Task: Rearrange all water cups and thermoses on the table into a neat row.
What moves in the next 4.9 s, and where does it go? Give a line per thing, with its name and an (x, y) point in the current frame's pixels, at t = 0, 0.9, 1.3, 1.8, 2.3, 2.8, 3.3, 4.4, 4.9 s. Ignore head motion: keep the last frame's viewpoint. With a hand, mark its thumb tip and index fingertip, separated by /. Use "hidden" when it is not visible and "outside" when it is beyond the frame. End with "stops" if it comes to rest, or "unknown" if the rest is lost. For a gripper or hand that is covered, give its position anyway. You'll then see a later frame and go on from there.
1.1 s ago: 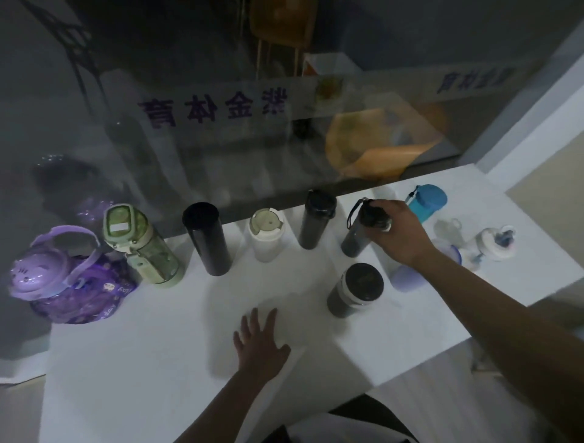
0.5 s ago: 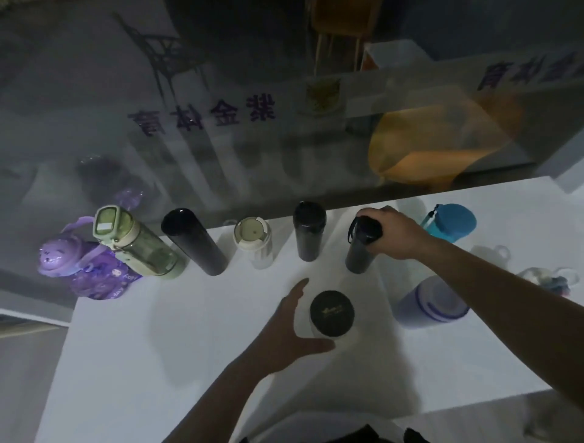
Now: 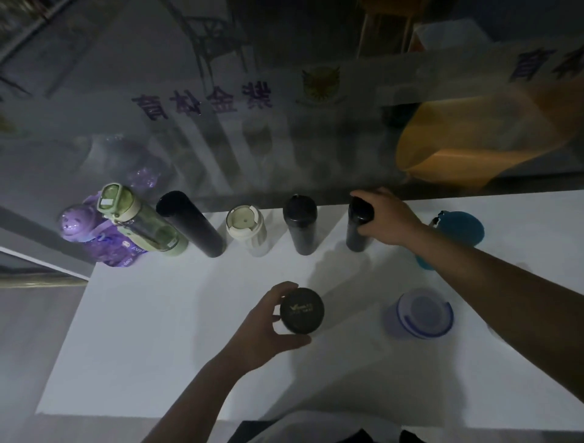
blue plastic bottle: (454, 232) (454, 232) (440, 240) (429, 231) (406, 224) stops
black thermos with white band: (301, 311) (305, 306) (312, 304) (326, 306) (325, 311) (327, 288) (481, 148) (466, 216) (479, 218)
left hand: (310, 341)/(297, 288) (319, 342)/(302, 281) (317, 335)/(310, 279) (341, 337)/(330, 282) (344, 335)/(336, 282) (359, 308)/(352, 255) (550, 151)/(544, 92) (504, 221)/(505, 190) (537, 210)/(517, 174)
right hand: (358, 228)/(354, 191) (397, 225)/(404, 194) (438, 263)/(459, 217) (426, 229)/(429, 201) (412, 228)/(410, 195) (442, 225)/(450, 197) (558, 299)/(559, 271) outside (565, 347)/outside

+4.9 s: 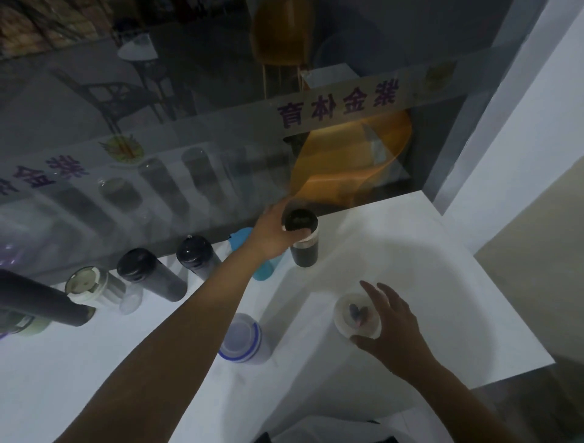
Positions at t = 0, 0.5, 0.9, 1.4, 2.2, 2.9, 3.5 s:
white cup with straw and handle: (356, 316) (355, 307) (355, 235) (348, 235) (355, 236) stops
lavender cup with blue-trimmed lid: (244, 339) (248, 336) (247, 341) (249, 344) (298, 326) (409, 228) (418, 221)
left hand: (310, 228)/(297, 201) (262, 338)/(244, 304) (254, 364)/(243, 310) (254, 367)/(244, 315) (300, 351)/(291, 294) (434, 226)/(423, 189) (438, 224)/(427, 189)
right hand: (349, 338)/(363, 282) (357, 336)/(344, 291) (347, 248)/(356, 226) (333, 240)/(349, 221) (381, 309)/(400, 278) (460, 324)/(457, 301) (486, 305)/(478, 286)

